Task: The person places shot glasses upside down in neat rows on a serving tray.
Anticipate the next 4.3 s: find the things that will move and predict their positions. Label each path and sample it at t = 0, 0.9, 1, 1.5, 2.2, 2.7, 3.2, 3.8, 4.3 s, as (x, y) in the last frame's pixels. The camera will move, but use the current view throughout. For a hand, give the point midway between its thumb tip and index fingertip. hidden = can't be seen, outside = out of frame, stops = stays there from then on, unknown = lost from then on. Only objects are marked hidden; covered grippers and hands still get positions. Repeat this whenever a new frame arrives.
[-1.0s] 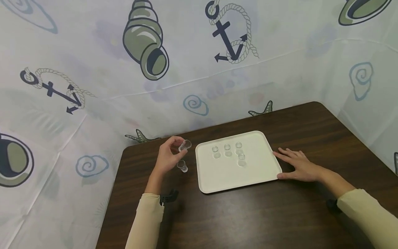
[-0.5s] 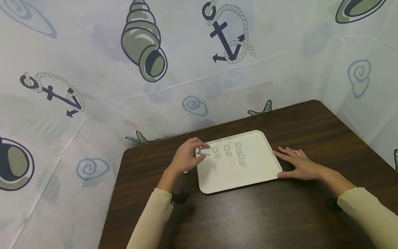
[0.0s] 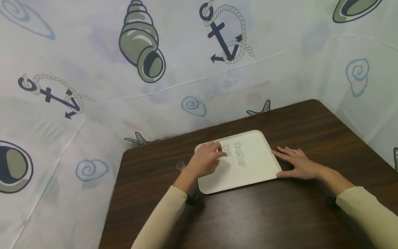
left hand: (217, 157) (223, 160) (223, 160) (225, 161) (222, 158) (196, 153) (179, 163) (178, 167) (175, 163)

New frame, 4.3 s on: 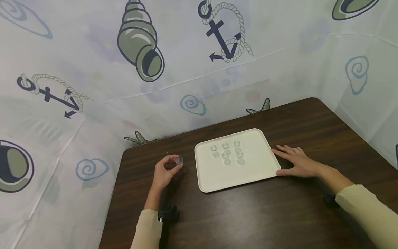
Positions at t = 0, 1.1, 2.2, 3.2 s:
clear shot glass: (178, 160) (206, 157) (215, 160) (217, 161)
left hand: (175, 162) (201, 157) (209, 160) (211, 160)

